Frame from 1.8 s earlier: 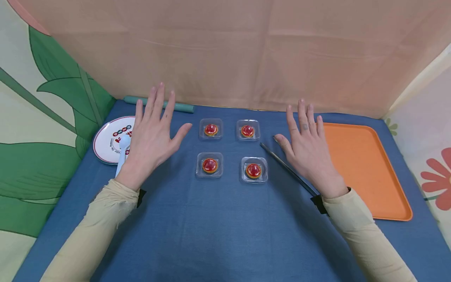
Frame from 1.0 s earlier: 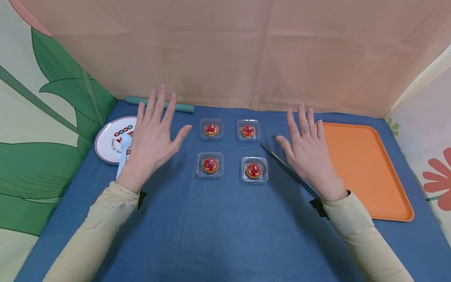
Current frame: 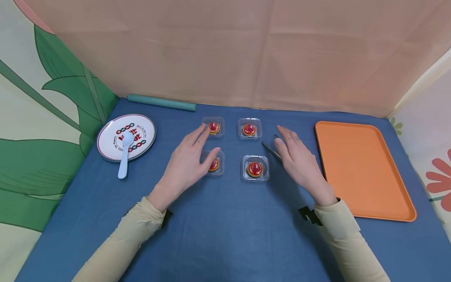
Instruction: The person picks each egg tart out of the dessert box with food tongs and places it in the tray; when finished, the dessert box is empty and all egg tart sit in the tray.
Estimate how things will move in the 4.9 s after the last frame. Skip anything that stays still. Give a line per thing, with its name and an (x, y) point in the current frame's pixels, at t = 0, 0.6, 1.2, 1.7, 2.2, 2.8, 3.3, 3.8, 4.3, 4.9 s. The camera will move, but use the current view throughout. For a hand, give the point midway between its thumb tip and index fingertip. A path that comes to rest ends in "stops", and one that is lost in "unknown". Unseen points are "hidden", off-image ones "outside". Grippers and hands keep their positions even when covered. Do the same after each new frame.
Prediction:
left hand: (211, 140) (237, 159) (239, 165) stops
right hand: (273, 133) (264, 153) (261, 157) stops

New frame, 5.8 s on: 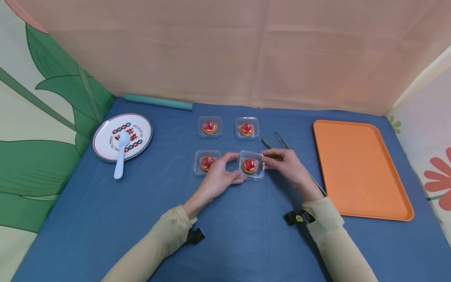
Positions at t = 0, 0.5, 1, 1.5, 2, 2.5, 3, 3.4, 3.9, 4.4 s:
clear plastic dessert box lid: (252, 164) (252, 163) (254, 159) (260, 164) (266, 170) (271, 177) (275, 188) stops
left hand: (238, 164) (238, 163) (238, 160) (243, 165) (247, 173) (252, 180) (259, 191) (258, 196) (257, 193) (231, 169)
right hand: (258, 157) (259, 155) (263, 151) (273, 152) (276, 158) (279, 168) (283, 181) (282, 184) (283, 181) (278, 163)

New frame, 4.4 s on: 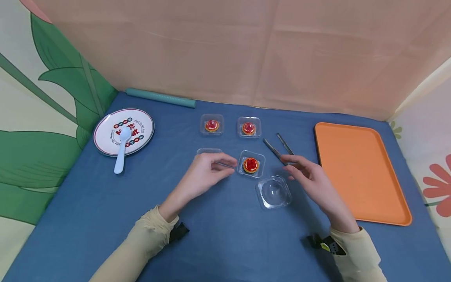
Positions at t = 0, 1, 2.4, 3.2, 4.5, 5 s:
left hand: (233, 168) (190, 155) (193, 159) stops
right hand: (279, 164) (226, 151) (213, 150) stops

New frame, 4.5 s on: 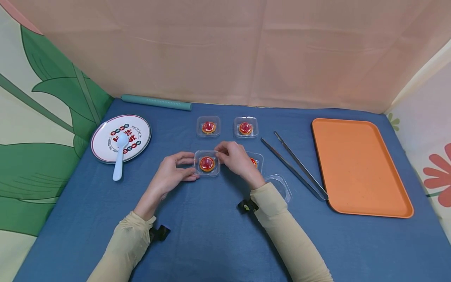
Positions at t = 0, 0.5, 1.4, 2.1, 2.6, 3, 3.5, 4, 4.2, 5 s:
clear plastic dessert box lid: (206, 163) (207, 163) (207, 163) (206, 163) (206, 164) (205, 163) (204, 160) (202, 151) (201, 151) (183, 149)
left hand: (192, 162) (192, 162) (193, 162) (191, 161) (191, 161) (190, 160) (187, 155) (185, 152) (183, 151) (166, 145)
right hand: (212, 153) (212, 153) (212, 153) (211, 152) (212, 152) (212, 152) (211, 150) (209, 147) (208, 145) (192, 145)

